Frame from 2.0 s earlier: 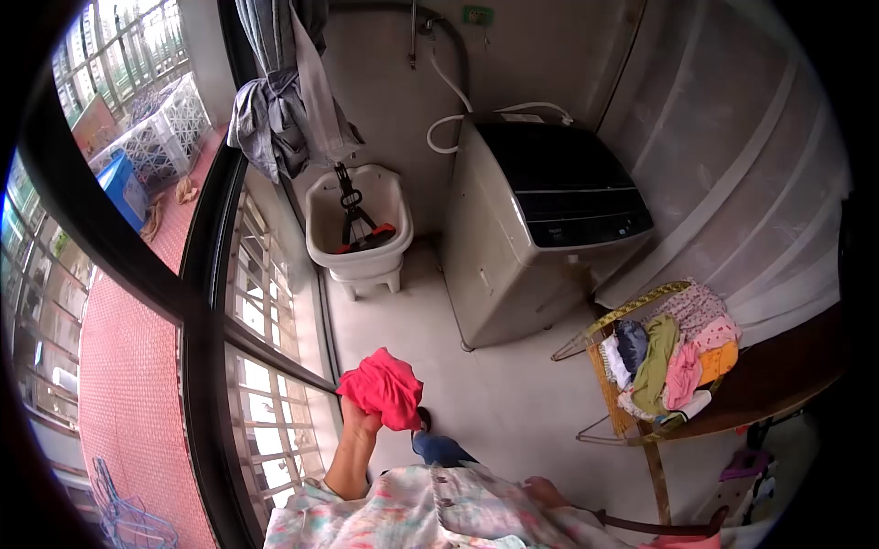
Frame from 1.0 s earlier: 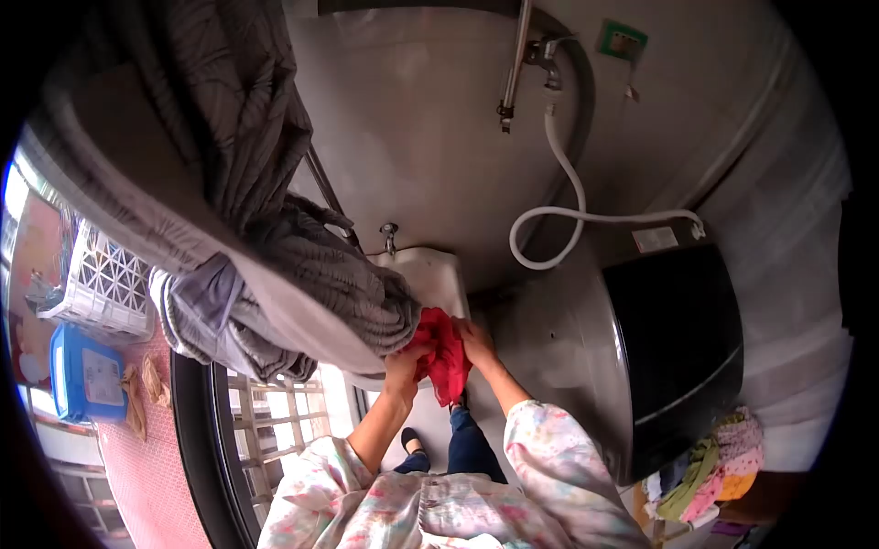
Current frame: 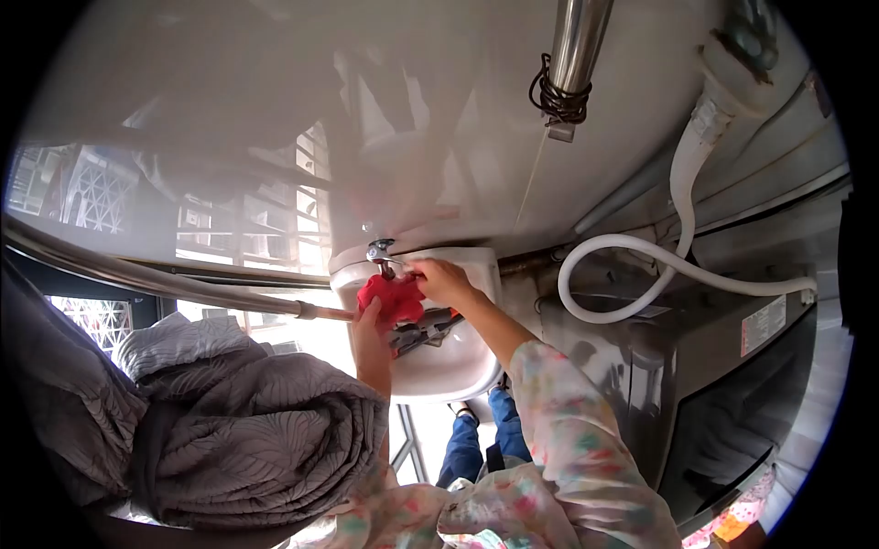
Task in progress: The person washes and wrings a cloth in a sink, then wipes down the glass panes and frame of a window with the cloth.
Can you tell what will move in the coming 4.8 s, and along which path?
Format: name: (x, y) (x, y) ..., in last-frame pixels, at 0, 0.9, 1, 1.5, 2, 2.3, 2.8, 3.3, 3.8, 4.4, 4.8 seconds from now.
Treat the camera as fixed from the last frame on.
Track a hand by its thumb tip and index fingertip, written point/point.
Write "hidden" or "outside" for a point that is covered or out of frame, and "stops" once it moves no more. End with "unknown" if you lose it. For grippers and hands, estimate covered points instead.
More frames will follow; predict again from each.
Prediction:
red cloth: (391, 298) (400, 301) (401, 295) (404, 291) (415, 291) (425, 293) (425, 306) (410, 294) (423, 296) (431, 280) (421, 295)
left hand: (378, 299)/(378, 284) (408, 331)/(418, 329) (407, 318)/(421, 315) (397, 303)/(420, 302) (383, 284)/(416, 273) (410, 297)/(415, 283) (398, 294)/(423, 286) (443, 297)/(430, 287) (399, 284)/(405, 279) (434, 276)/(418, 280) (395, 272)/(389, 278)
right hand: (415, 280)/(407, 264) (407, 279)/(407, 274) (414, 278)/(415, 270) (410, 291)/(402, 272) (425, 279)/(418, 268) (445, 261)/(439, 259) (414, 281)/(396, 271) (402, 296)/(402, 291) (441, 266)/(438, 264) (440, 270)/(426, 273) (444, 269)/(435, 272)

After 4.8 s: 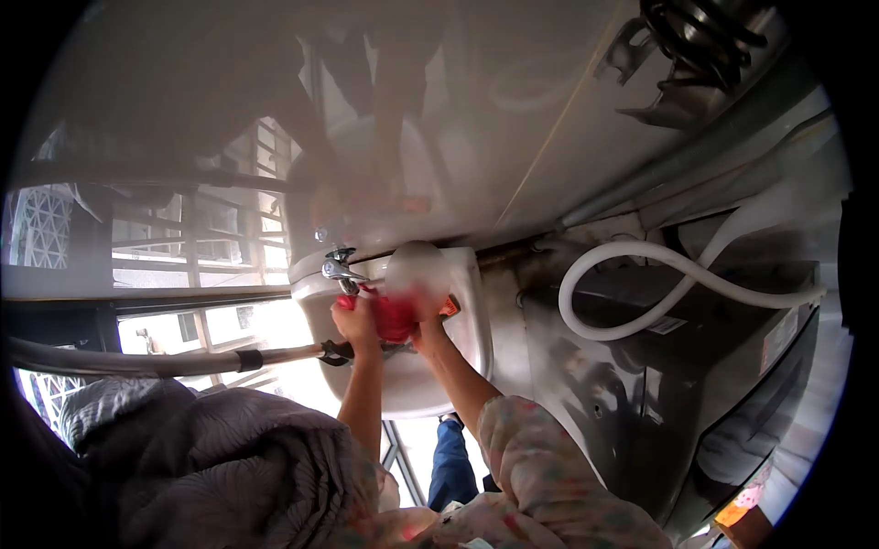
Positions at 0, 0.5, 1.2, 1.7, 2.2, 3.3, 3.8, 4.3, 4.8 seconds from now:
red cloth: (391, 314) (395, 315) (377, 312) (367, 315) (385, 325) (400, 393) (398, 389) (383, 407) (383, 406)
chrome faucet handle: (339, 270) (339, 270) (339, 270) (339, 270) (335, 271) (314, 297) stops
left hand: (360, 290)/(355, 296) (367, 288)/(354, 299) (365, 291)/(354, 290) (353, 299)/(346, 291) (385, 304)/(377, 295) (364, 359)/(400, 356) (368, 372)/(375, 360) (409, 423)/(411, 420) (425, 429)/(435, 427)
right hand: (416, 284)/(405, 287) (403, 289)/(390, 291) (379, 300)/(387, 280) (385, 298)/(391, 284) (347, 278)/(358, 273) (394, 369)/(394, 358) (408, 369)/(412, 361) (376, 369)/(362, 369) (367, 398)/(361, 405)

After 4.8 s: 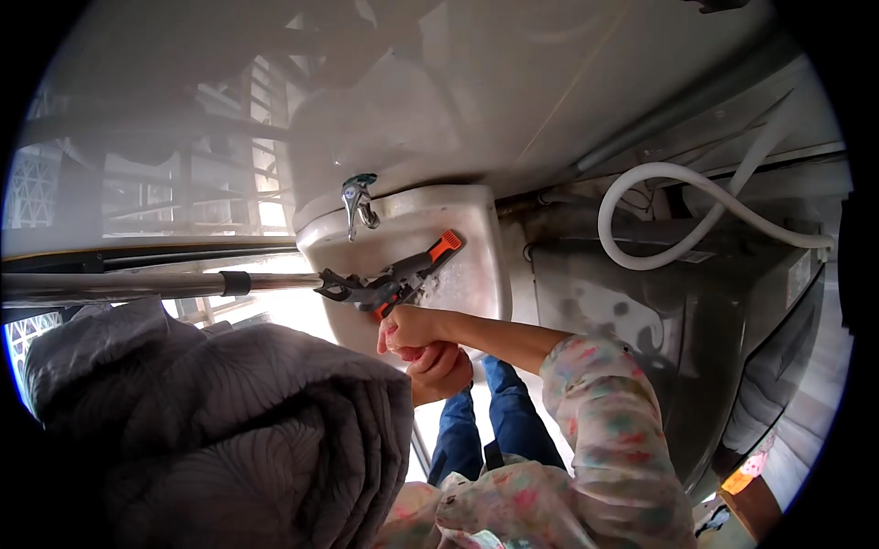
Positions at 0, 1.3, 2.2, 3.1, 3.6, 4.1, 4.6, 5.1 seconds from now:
red cloth: (411, 353) (392, 338) (453, 452) outside outside outside outside (531, 533)
metal-handled mop with black and orange head: (235, 283) (317, 332) hidden hidden hidden hidden hidden hidden
left hand: (457, 376)/(469, 372) (341, 287)/(333, 283) unknown
right hand: (391, 345)/(384, 354) (404, 301)/(403, 297) (465, 401)/(459, 412) (421, 533)/(422, 532) outside outside outside (564, 507)/(555, 512)

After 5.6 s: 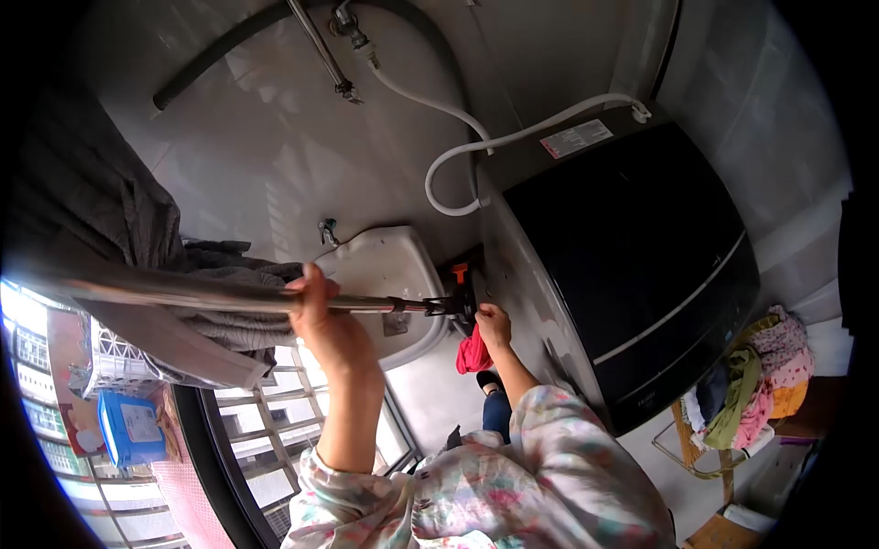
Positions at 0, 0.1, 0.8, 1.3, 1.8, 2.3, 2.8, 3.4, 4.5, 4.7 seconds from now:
red cloth: (472, 353) (475, 355) (475, 333) (448, 322) (420, 308) (348, 266) (337, 284) (351, 270) (338, 272) (346, 269)
metal-handled mop with black and orange head: (343, 303) (360, 267) (482, 222) (468, 236) (474, 232) stops
left hand: (306, 270)/(308, 285) (354, 224)/(352, 238) (484, 230)/(458, 217) (453, 262)/(438, 244) (278, 227)/(275, 222) (339, 259)/(339, 263) (318, 269)/(316, 271) (332, 264)/(333, 265) (326, 266)/(337, 263) (333, 271)/(342, 266)
right hand: (478, 312)/(481, 306) (478, 316)/(477, 313) (473, 299)/(474, 306) (458, 272)/(455, 281) (420, 261)/(421, 271) (359, 223)/(355, 236) (313, 242)/(322, 232) (330, 234)/(321, 225) (339, 258)/(337, 258) (350, 247)/(349, 248)

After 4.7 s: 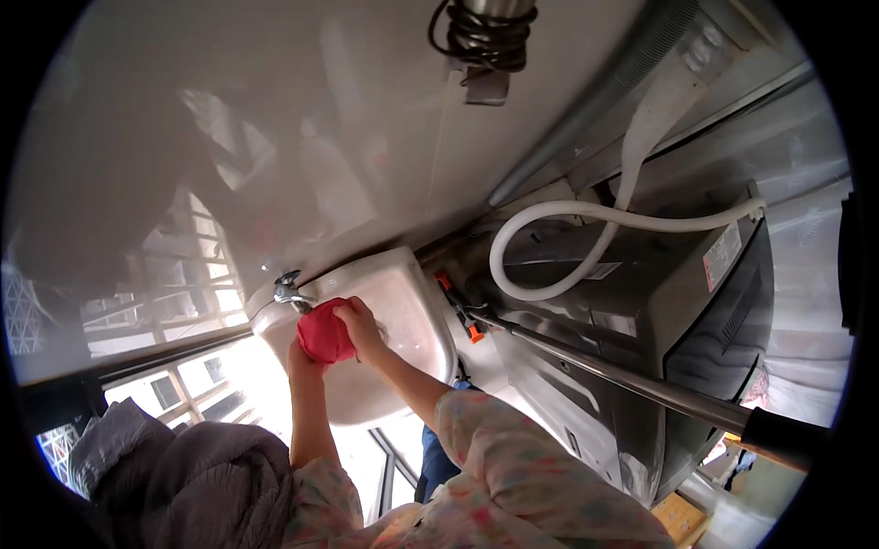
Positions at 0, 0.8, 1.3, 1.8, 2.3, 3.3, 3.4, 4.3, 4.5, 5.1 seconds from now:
red cloth: (325, 332) (322, 339) (310, 341) (339, 369) (348, 381) (348, 415) (350, 415) hidden hidden (381, 414)
left hand: (301, 323)/(313, 313) (299, 326)/(321, 315) (299, 329)/(304, 318) (304, 380)/(312, 362) (308, 384)/(333, 363) (382, 429)/(384, 430) (384, 433)/(387, 433) (411, 414)/(412, 397) (406, 423)/(412, 410) (344, 422)/(339, 410)
right hand: (334, 309)/(332, 309) (323, 314)/(323, 312) (309, 315)/(306, 302) (345, 346)/(352, 316) (337, 358)/(336, 350) (317, 399)/(314, 406) (314, 408)/(314, 412) (346, 402)/(347, 404) (342, 398)/(344, 395) (385, 394)/(377, 389)

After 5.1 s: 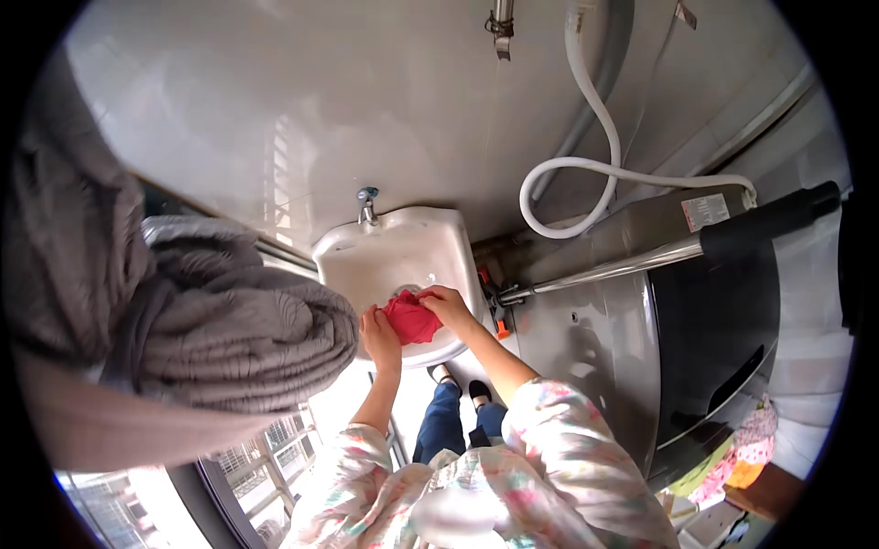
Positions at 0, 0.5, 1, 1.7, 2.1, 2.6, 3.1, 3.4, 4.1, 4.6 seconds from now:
red cloth: (411, 317) (420, 327) (385, 344) (408, 314) (397, 293) (400, 316) (420, 381) (412, 434) outside outside
left hand: (378, 312)/(376, 306) (355, 337)/(352, 324) (414, 352)/(393, 326) (399, 289)/(384, 273) (381, 299)/(367, 284) (390, 313)/(397, 300) unknown
right hand: (420, 297)/(414, 295) (476, 269)/(473, 263) (355, 309)/(352, 292) (418, 299)/(415, 289) (421, 268)/(428, 259) (413, 319)/(404, 285) (438, 356)/(429, 342) (414, 414)/(406, 406) outside outside

